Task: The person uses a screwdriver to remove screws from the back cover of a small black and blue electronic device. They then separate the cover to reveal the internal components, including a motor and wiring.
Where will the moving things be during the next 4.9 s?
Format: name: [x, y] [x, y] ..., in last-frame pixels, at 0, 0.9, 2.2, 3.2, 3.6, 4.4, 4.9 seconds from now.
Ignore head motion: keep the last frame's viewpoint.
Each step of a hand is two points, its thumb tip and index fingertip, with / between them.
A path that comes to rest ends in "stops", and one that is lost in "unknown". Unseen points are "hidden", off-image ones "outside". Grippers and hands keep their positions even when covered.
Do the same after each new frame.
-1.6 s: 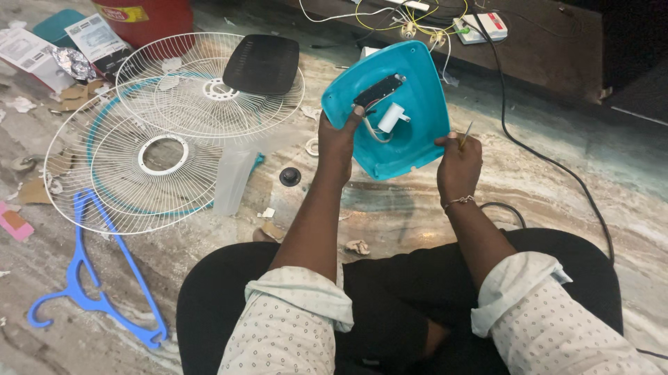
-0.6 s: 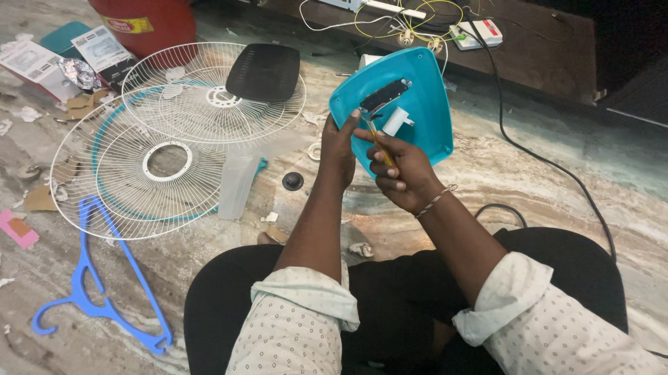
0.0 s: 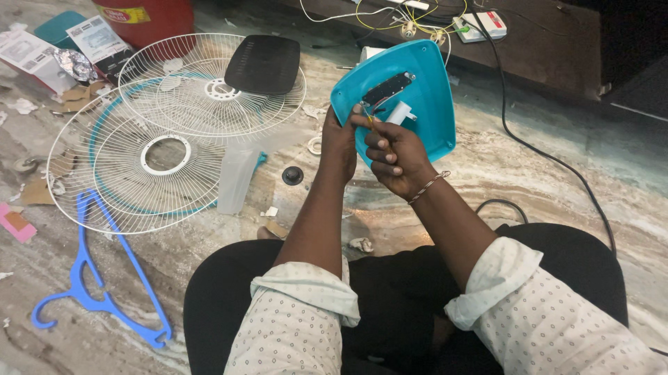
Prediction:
yellow screwdriver: [374, 125] [373, 122] [372, 120] [374, 112] [398, 111] [383, 113] hidden
right hand: [378, 121]/[354, 121] [379, 117]/[355, 119] [381, 117]/[359, 118] [363, 116]/[379, 128] [382, 106]/[401, 96] [374, 119]/[377, 107] [372, 119]/[359, 103]

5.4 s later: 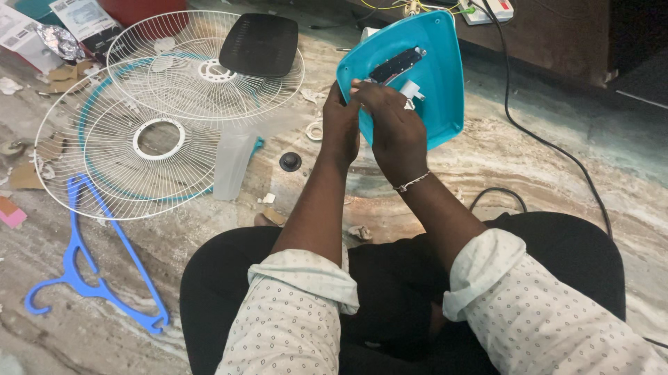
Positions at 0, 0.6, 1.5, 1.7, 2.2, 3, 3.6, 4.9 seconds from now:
yellow screwdriver: hidden [384, 85] [373, 90] [376, 102] [388, 91] [369, 90] hidden hidden
right hand: [370, 108]/[357, 92] [385, 92]/[392, 72] [371, 115]/[364, 95] [378, 123]/[373, 108] [388, 102]/[392, 80] [376, 114]/[361, 98] [380, 101]/[374, 84] [373, 94]/[367, 77]

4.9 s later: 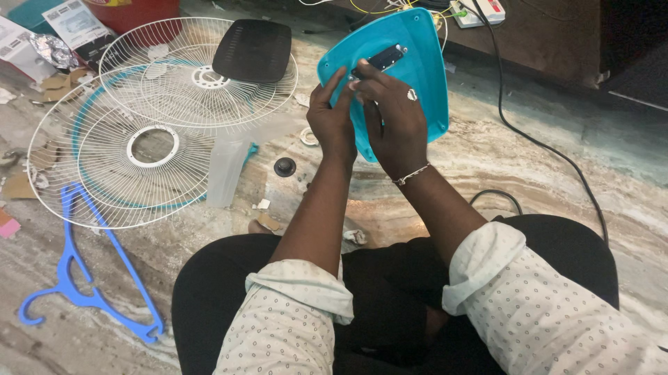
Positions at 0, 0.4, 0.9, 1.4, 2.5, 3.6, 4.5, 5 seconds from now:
yellow screwdriver: hidden hidden [352, 81] [347, 91] [404, 76] hidden hidden hidden
left hand: [352, 85]/[345, 71] [351, 86]/[349, 72] [353, 84]/[349, 67] [354, 91]/[349, 69] [357, 81]/[351, 71] [346, 84]/[337, 84] [316, 170]/[315, 165] [305, 159]/[306, 162]
right hand: [364, 99]/[357, 83] [357, 104]/[350, 82] [345, 111]/[341, 87] [344, 122]/[340, 105] [415, 85]/[418, 59] [440, 96]/[439, 105] stops

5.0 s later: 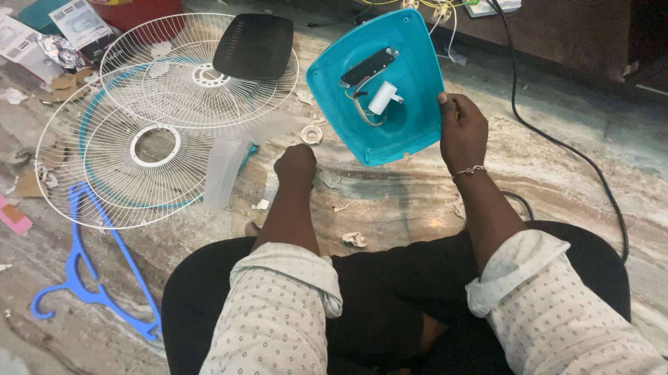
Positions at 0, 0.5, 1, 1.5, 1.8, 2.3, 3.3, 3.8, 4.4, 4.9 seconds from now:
teal plastic fan base: [378, 87] [376, 88] [372, 97] [375, 94] [379, 101] [377, 104] [382, 100] stops
yellow screwdriver: hidden hidden [446, 111] [459, 106] [435, 109] [404, 117] [394, 116] [389, 114] [389, 112] [381, 94]
left hand: [306, 158]/[307, 161] [296, 69]/[304, 67] [366, 79]/[323, 65] [375, 77]/[324, 75] [377, 82]/[338, 54] [375, 87]/[343, 53] [373, 83]/[339, 61] [373, 85]/[341, 62] stops
right hand: [440, 95]/[438, 106] [435, 96]/[435, 103] [425, 99]/[427, 102] [443, 90]/[448, 90] [441, 81]/[446, 89] [416, 104]/[420, 108] [398, 103]/[377, 106] [392, 103]/[376, 105] [390, 105]/[376, 107] [385, 93]/[380, 94]

